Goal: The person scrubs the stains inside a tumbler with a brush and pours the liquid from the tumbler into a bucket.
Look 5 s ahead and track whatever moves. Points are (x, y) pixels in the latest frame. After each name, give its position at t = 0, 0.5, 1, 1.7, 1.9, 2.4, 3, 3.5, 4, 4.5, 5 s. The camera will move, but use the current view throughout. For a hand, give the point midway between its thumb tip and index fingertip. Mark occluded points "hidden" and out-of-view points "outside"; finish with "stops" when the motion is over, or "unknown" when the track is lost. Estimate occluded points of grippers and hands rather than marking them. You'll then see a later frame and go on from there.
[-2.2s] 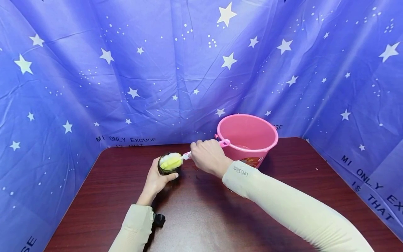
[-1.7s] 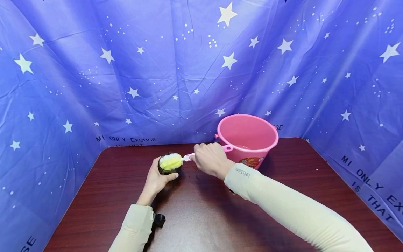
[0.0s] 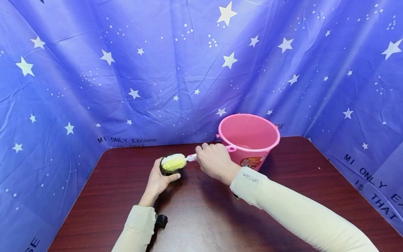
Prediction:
yellow sponge brush with pink handle: (197, 157) (199, 154) (202, 152) (205, 154) (207, 154) (209, 157) (212, 160) (215, 161) (219, 164) (223, 168) (226, 172)
right hand: (206, 156) (207, 153) (210, 151) (214, 153) (216, 155) (218, 159) (222, 163) (225, 165) (228, 167) (231, 171) (234, 176)

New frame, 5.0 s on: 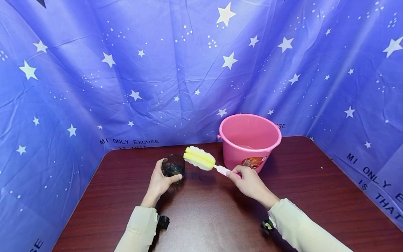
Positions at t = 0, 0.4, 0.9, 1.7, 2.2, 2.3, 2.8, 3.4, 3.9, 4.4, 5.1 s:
yellow sponge brush with pink handle: (227, 172) (230, 175) (232, 178) (231, 182) (229, 184) (229, 184) (229, 184) (228, 185) stops
right hand: (235, 176) (236, 181) (238, 184) (236, 187) (234, 189) (234, 189) (234, 190) (234, 191) (234, 192) (233, 195) (235, 196)

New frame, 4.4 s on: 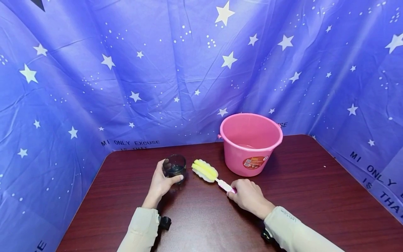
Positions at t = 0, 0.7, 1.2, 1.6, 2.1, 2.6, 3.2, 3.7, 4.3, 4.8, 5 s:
right hand: (235, 195) (236, 197) (235, 197) (236, 195) (237, 187) (241, 180) (247, 173) (255, 169) (264, 163) (277, 155) (278, 153)

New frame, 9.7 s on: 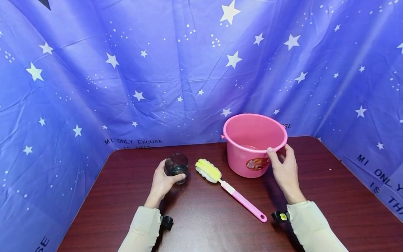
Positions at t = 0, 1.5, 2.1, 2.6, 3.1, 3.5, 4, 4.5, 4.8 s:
dark glass tumbler: (177, 167) (178, 163) (183, 161) (187, 161) (191, 158) (195, 155) (200, 152) (205, 148) (206, 146)
left hand: (182, 167) (183, 162) (189, 161) (193, 160) (197, 158) (200, 155) (205, 151) (209, 147) (212, 146)

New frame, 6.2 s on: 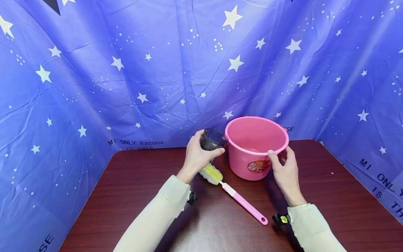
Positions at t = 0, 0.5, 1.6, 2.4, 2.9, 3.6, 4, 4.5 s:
dark glass tumbler: (214, 141) (215, 139) (218, 136) (221, 134) (222, 134) stops
left hand: (220, 141) (221, 138) (225, 136) (228, 134) stops

